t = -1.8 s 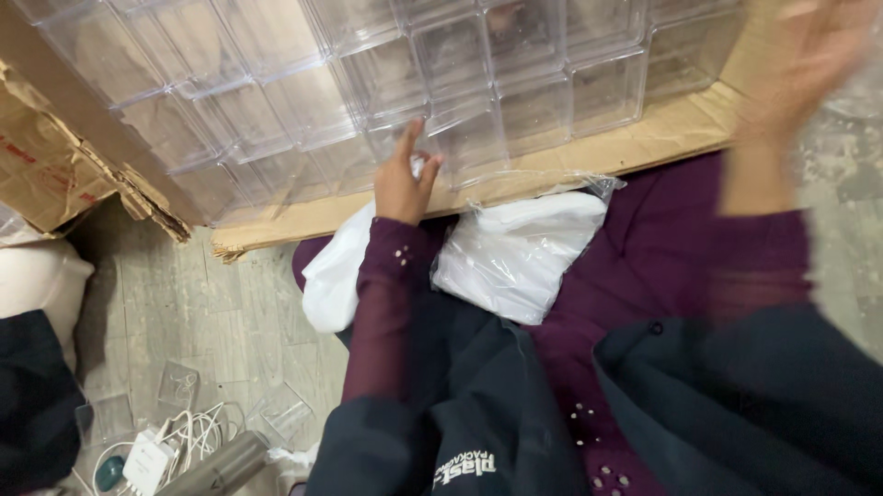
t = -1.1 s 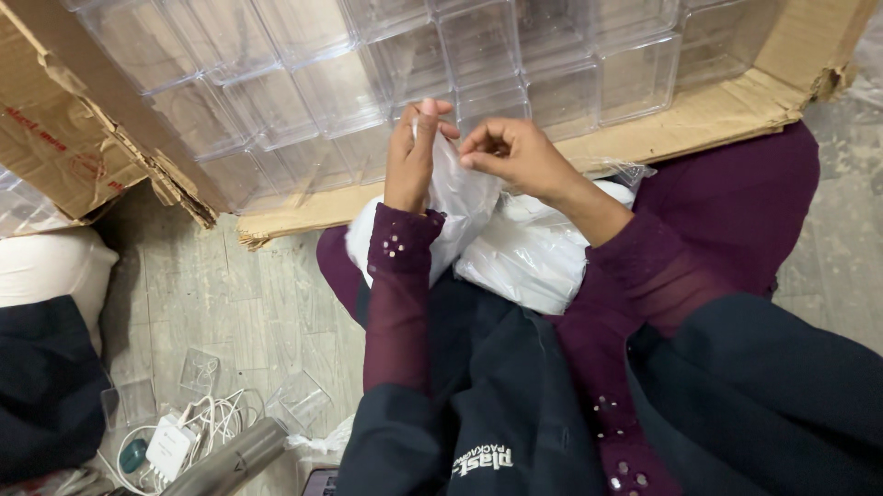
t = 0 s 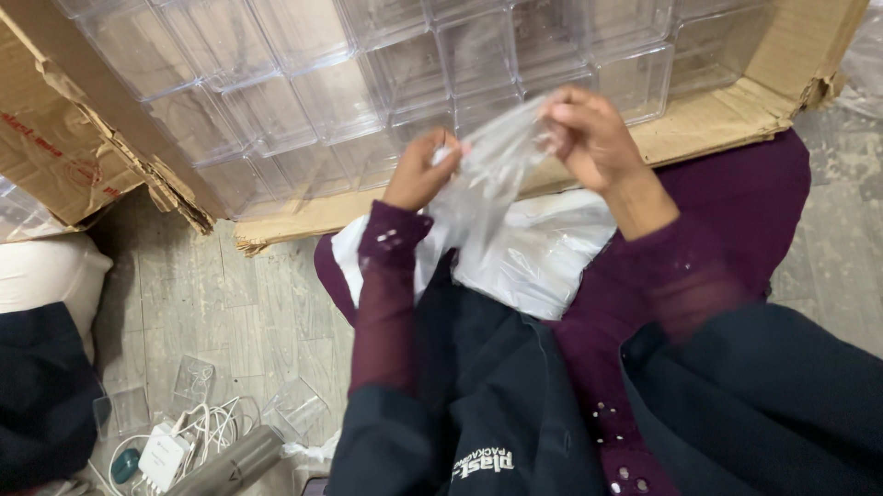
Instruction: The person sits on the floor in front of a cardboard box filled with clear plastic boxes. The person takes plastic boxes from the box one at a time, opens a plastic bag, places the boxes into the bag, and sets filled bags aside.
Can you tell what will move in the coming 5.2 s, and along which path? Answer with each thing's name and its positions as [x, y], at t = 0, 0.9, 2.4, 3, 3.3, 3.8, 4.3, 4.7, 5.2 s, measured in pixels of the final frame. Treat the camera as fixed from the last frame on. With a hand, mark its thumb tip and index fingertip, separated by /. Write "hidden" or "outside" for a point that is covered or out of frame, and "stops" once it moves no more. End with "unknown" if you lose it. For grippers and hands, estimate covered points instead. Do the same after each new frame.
bundle of plastic bags: [414, 241] [433, 224] [402, 252] [428, 247] [406, 227] [379, 191] [384, 248] [437, 254] [429, 192]
clear plastic bag: [494, 172] [463, 126] hidden hidden hidden hidden hidden hidden hidden
clear plastic box: [488, 110] [466, 131] hidden hidden hidden hidden hidden hidden hidden
clear plastic box: hidden hidden [343, 88] [368, 90] [416, 125] [424, 147] [479, 143] [483, 151] [473, 146]
clear plastic box: hidden hidden [275, 109] [275, 109] [275, 109] [262, 107] [284, 169] [413, 170] [406, 159]
left hand: [460, 149]/[451, 155] [419, 91]/[419, 93] [336, 131]/[338, 134] [363, 150]/[354, 132] [309, 131]/[316, 133] [259, 122]/[272, 119] [281, 188]/[274, 166] [423, 152]/[396, 119] [341, 93]/[329, 106]
right hand: [554, 112]/[546, 115] [502, 80]/[491, 78] unknown

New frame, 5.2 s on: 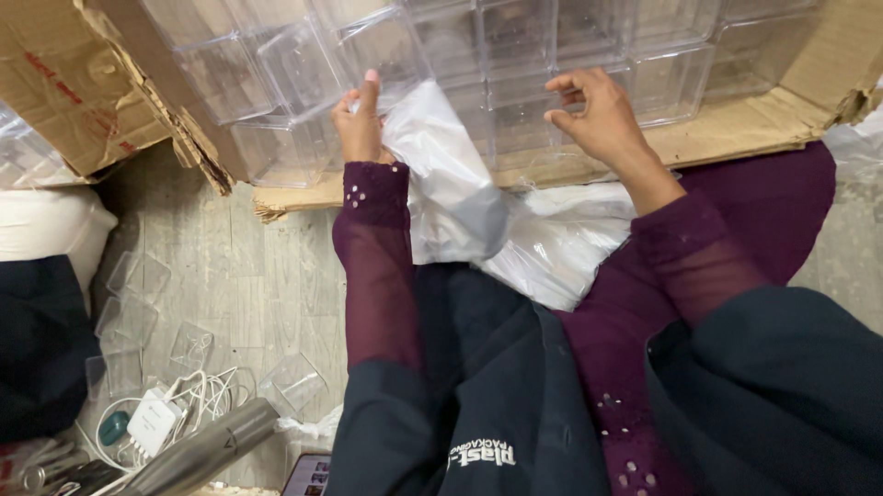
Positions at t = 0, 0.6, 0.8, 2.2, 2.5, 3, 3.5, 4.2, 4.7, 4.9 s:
bundle of plastic bags: [444, 179] [438, 250] [444, 232] [470, 225] [473, 232] [457, 246] [475, 241] [438, 254] [444, 235] [417, 251]
clear plastic bag: hidden hidden hidden hidden [481, 212] [480, 199] [488, 193] [486, 227] [742, 203] [817, 196]
clear plastic box: [524, 127] [524, 127] [524, 127] [524, 127] [524, 127] [524, 127] [515, 126] [507, 245] [791, 197] [828, 191]
left hand: [368, 70]/[353, 83] [461, 153]/[449, 104] [412, 127]/[413, 98] [450, 151]/[454, 137] [449, 150]/[460, 154] [439, 142]/[422, 146] [429, 126]/[435, 120] [444, 112]/[434, 107] [412, 141]/[402, 135] [392, 152]/[383, 148]
right hand: [548, 117]/[551, 87] [548, 117]/[550, 92] [552, 86]/[550, 66] [482, 156]/[480, 149] [492, 149]/[482, 144] [532, 118]/[526, 113] [530, 105]/[523, 92] [519, 171]/[502, 160] unknown

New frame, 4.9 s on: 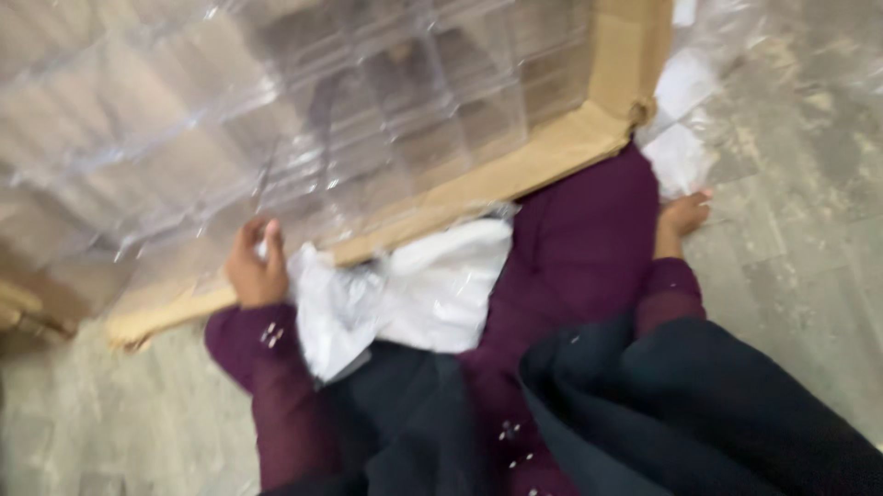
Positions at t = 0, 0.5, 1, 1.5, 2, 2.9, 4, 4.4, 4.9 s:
bundle of plastic bags: [331, 314] [323, 324] [352, 291] [382, 295] [389, 286] [387, 272] [329, 296] [346, 281] [370, 287]
clear plastic bag: [676, 160] outside hidden hidden hidden hidden hidden hidden hidden
clear plastic bag: hidden hidden hidden hidden [397, 242] [348, 197] hidden hidden hidden
clear plastic box: [676, 160] outside hidden hidden hidden hidden hidden hidden hidden
clear plastic box: [310, 189] [310, 189] [310, 189] [310, 189] [310, 189] [346, 200] hidden hidden hidden
left hand: [275, 225]/[265, 222] [264, 236]/[256, 235] [258, 214]/[293, 205] [335, 220]/[341, 211] [347, 189]/[341, 193] [288, 173]/[290, 170] [221, 215]/[264, 207] [265, 203]/[294, 194] [306, 208]/[312, 212]
right hand: [728, 174]/[715, 189] outside [516, 121]/[507, 105] [364, 215]/[360, 207] [440, 143]/[426, 149] [362, 137]/[354, 148] [627, 37]/[657, 3] [331, 216]/[326, 202] [335, 184]/[332, 184]

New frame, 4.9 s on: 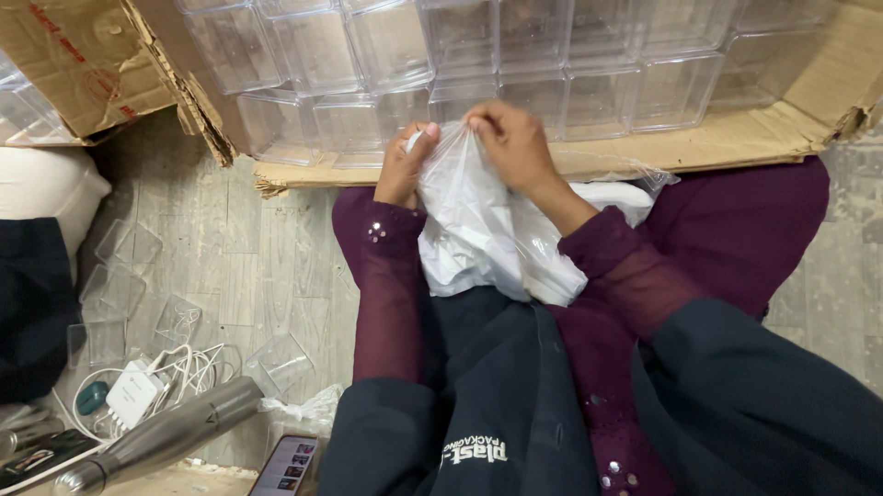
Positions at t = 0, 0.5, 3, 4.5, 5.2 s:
bundle of plastic bags: [462, 227] [462, 234] [433, 215] [467, 241] [494, 238]
clear plastic bag: hidden hidden hidden [492, 213] [515, 177]
clear plastic box: hidden hidden [441, 115] [441, 115] [513, 132]
left hand: [435, 131]/[437, 138] [427, 131]/[438, 134] [397, 105]/[414, 111] [439, 130]/[449, 143] [474, 119]/[472, 92]

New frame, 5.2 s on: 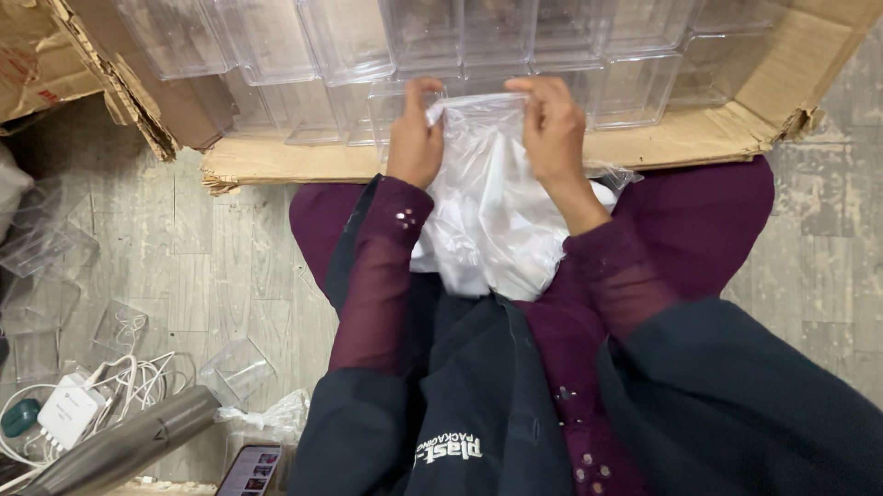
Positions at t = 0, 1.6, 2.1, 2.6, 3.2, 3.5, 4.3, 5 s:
bundle of plastic bags: [462, 234] [398, 233] [444, 226] [451, 242] [460, 230] [457, 222] [445, 197] [410, 146]
clear plastic bag: [483, 172] [834, 121] [841, 104] [841, 104] [841, 104] hidden hidden hidden
clear plastic bag: hidden hidden hidden [465, 209] [471, 170] [472, 165] [632, 154] hidden
clear plastic box: [480, 127] [834, 124] [841, 104] [841, 104] [841, 104] hidden hidden hidden
clear plastic box: [494, 83] [494, 83] [494, 83] [494, 83] [457, 114] [473, 153] [628, 166] hidden
left hand: [440, 112]/[438, 84] [374, 129]/[388, 135] [413, 115]/[433, 136] [431, 131]/[436, 144] [419, 106]/[411, 85] [423, 86]/[429, 80] [412, 90]/[416, 91] [316, 53]/[345, 57]
right hand: [530, 100]/[513, 80] outside/[864, 120] [458, 156]/[460, 131] [471, 125]/[461, 123] [505, 91]/[488, 74] [516, 73]/[509, 62] [705, 105]/[678, 89] outside

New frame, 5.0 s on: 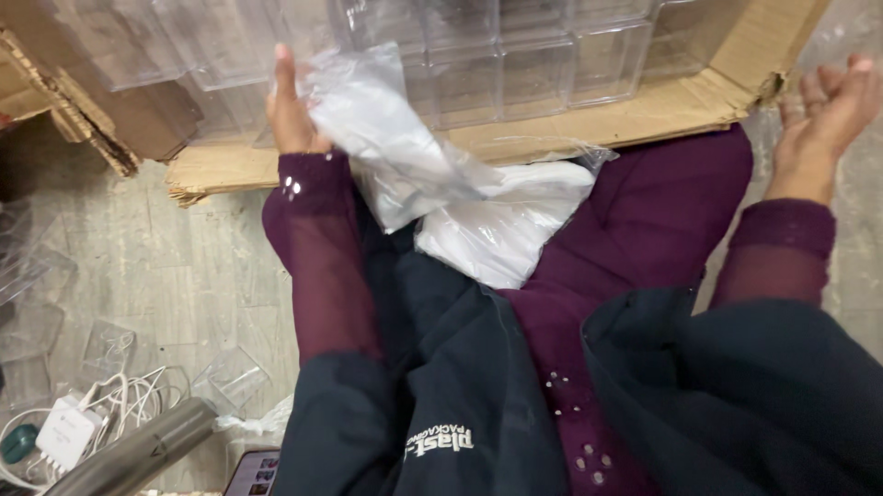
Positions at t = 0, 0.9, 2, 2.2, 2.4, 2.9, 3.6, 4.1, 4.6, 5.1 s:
bundle of plastic bags: [386, 138] [396, 226] [400, 207] [418, 201] [431, 204] [430, 235] [426, 200] [461, 239] [373, 163] [357, 145]
clear plastic bag: hidden hidden hidden hidden hidden [432, 214] [444, 154] [430, 169] hidden hidden
clear plastic box: [315, 48] [374, 110] [399, 102] [399, 102] [399, 102] [399, 102] [425, 113] [437, 190] hidden hidden
left hand: [278, 48]/[310, 50] [343, 124]/[332, 114] [359, 98]/[368, 93] [359, 88]/[387, 100] [391, 110]/[403, 107] [373, 132]/[391, 140] [381, 86]/[388, 80] [412, 58]/[412, 77] [249, 79]/[259, 75] [216, 67]/[231, 70]
right hand: outside/[871, 41] [623, 88]/[617, 76] [534, 63]/[521, 51] [439, 121]/[430, 87] [418, 130]/[417, 117] [442, 124]/[439, 143] [472, 61]/[462, 57] [446, 107]/[431, 126] unknown

